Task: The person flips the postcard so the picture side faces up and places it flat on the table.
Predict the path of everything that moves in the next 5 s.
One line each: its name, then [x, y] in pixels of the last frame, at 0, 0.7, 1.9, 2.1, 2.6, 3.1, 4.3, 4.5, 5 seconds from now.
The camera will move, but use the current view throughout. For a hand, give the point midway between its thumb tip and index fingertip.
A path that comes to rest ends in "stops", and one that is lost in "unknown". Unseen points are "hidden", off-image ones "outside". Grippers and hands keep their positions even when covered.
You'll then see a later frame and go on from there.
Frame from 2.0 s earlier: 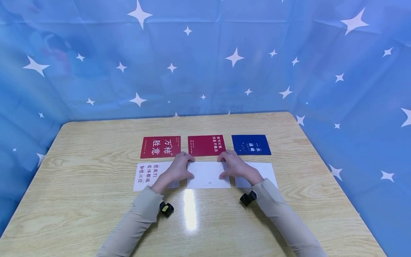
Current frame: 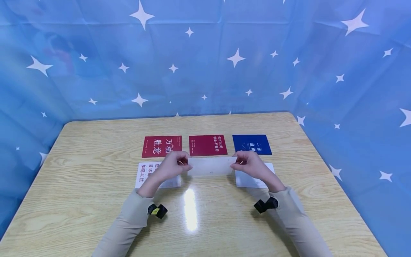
left hand: [196, 166] [196, 166] [195, 167] [195, 170] [197, 178] [197, 180] [201, 172] [210, 166] [234, 166]
right hand: [237, 166] [237, 166] [234, 169] [234, 170] [232, 173] [231, 174] [232, 169] [237, 165] [252, 164]

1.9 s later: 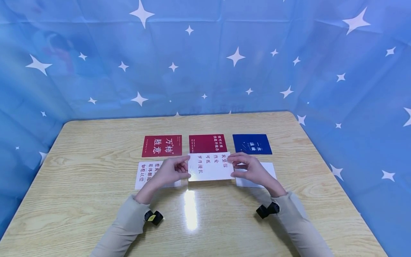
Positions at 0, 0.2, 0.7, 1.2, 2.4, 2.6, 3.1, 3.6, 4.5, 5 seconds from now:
left hand: [195, 167] [195, 169] [197, 177] [197, 179] [201, 172] [210, 165] [235, 166] [248, 166] stops
right hand: [234, 168] [234, 169] [233, 172] [231, 173] [232, 169] [238, 165] [253, 163] [264, 165] [269, 170] [270, 170]

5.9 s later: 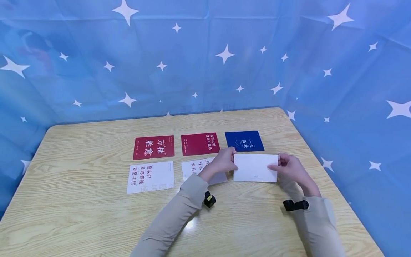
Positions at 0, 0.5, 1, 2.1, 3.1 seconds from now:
left hand: [241, 164] [241, 162] [243, 159] [242, 162] [240, 173]

